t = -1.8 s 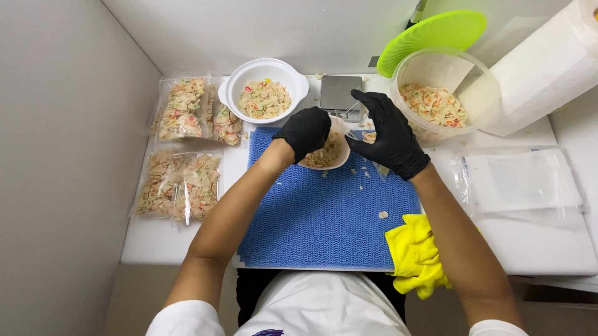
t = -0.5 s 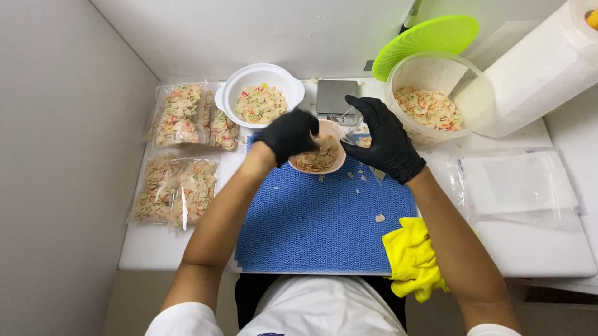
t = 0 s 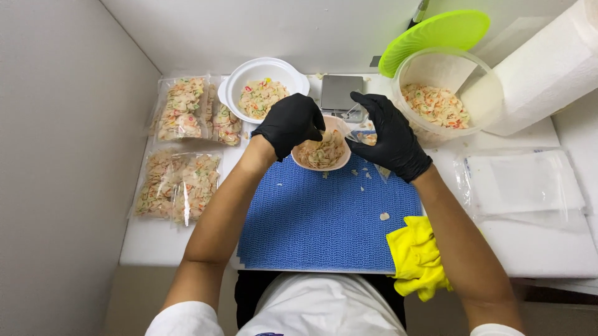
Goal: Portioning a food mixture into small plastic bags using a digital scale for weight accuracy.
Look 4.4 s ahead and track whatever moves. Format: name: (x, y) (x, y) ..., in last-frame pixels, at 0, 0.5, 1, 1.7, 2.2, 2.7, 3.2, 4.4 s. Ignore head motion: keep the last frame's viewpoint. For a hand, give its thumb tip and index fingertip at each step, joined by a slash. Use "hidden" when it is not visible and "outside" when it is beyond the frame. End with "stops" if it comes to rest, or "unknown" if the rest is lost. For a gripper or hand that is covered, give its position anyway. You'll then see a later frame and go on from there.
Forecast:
partly filled clear plastic bag: (366, 138) (366, 137) (366, 137) (366, 137) (355, 132) (357, 131) (351, 139) (356, 140)
left hand: (322, 138)/(320, 129) (338, 114)/(339, 109) (345, 114)/(343, 96) (331, 146)/(324, 127) (339, 111)/(332, 83) (327, 119)/(322, 99) (336, 149)/(333, 124) (319, 142)/(319, 117)
right hand: (341, 143)/(350, 94) (339, 141)/(350, 94) (342, 145)/(352, 96) (341, 140)/(355, 90) (330, 145)/(340, 95) (338, 136)/(351, 86) (322, 145)/(339, 105) (328, 140)/(344, 103)

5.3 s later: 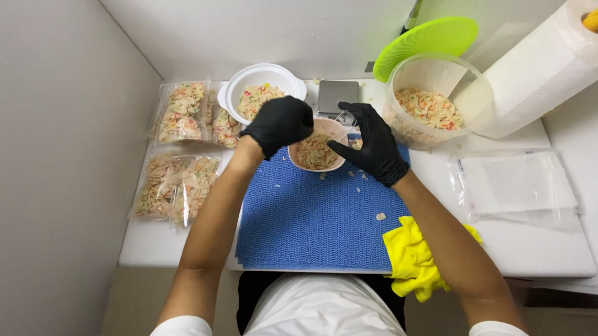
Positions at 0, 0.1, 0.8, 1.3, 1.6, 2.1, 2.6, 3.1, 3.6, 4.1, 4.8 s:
left hand: (312, 129)/(307, 126) (308, 120)/(302, 115) (323, 156)/(318, 142) (323, 118)/(317, 111) (329, 105)/(330, 97) (320, 141)/(320, 139) (337, 105)/(335, 99) (324, 141)/(322, 137) (335, 109)/(334, 102) (329, 145)/(327, 138) (320, 121)/(320, 108)
right hand: (323, 140)/(340, 102) (326, 140)/(340, 103) (319, 139)/(346, 102) (323, 142)/(343, 103) (328, 138)/(343, 100) (330, 138)/(345, 98) (331, 136)/(344, 99) (327, 142)/(348, 99) (322, 138)/(351, 100) (337, 120)/(352, 93) (330, 136)/(348, 96)

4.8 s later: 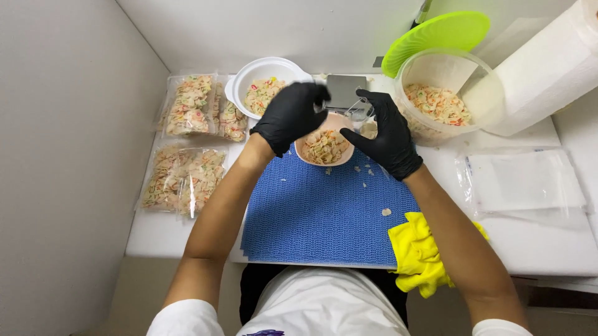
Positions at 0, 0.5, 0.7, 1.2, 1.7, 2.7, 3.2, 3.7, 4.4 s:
partly filled clear plastic bag: (367, 130) (366, 131) (365, 130) (365, 131) (365, 131) (375, 137) (375, 137) (375, 137) (394, 143)
left hand: (327, 115)/(328, 102) (327, 128)/(326, 121) (331, 130)/(327, 123) (332, 136)/(328, 127) (338, 141)/(337, 128) (342, 148)/(335, 121) (343, 146)/(334, 119) (355, 134)/(345, 107) (380, 133)/(379, 127)
right hand: (338, 130)/(357, 90) (334, 130)/(356, 92) (339, 124)/(358, 93) (332, 118)/(362, 97) (335, 132)/(355, 95) unknown

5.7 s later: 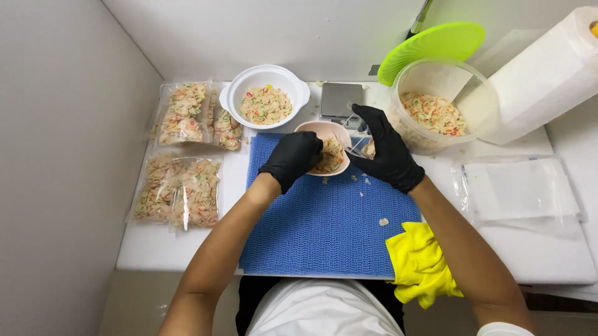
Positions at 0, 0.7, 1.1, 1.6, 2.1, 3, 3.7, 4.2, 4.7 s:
left hand: (322, 155)/(317, 153) (337, 110)/(338, 100) (333, 151)/(330, 143) (342, 118)/(344, 111) (337, 155)/(335, 145) (330, 150)/(330, 136) (327, 127)/(329, 121) (331, 141)/(331, 129) (322, 140)/(323, 137)

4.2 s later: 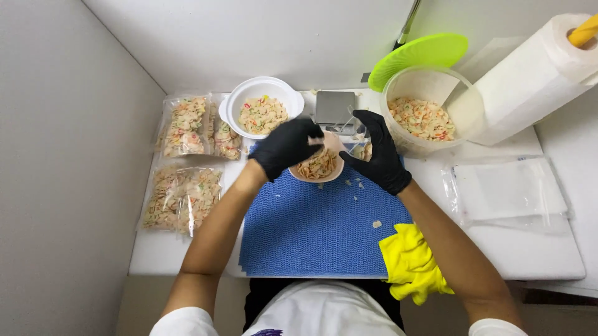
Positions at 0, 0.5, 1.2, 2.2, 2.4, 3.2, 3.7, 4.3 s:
left hand: (324, 145)/(324, 133) (317, 143)/(318, 140) (326, 151)/(326, 144) (315, 132)/(319, 118) (321, 166)/(320, 152) (317, 134)/(319, 128) (321, 127)/(324, 120) (316, 138)/(315, 134)

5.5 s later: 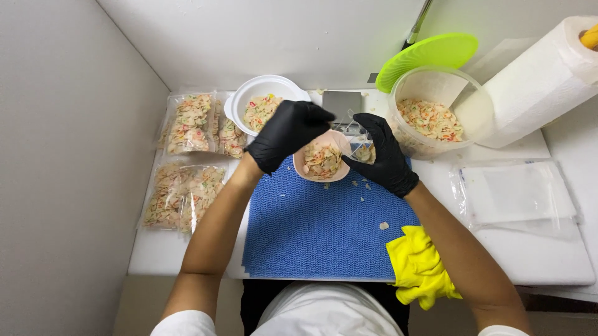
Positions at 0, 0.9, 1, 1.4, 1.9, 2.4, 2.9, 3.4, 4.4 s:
left hand: (330, 130)/(332, 122) (323, 148)/(324, 143) (325, 132)/(324, 125) (329, 122)/(329, 115) (330, 144)/(327, 141) (350, 138)/(355, 112) (335, 157)/(334, 144) (347, 136)/(351, 128) (335, 130)/(336, 123)

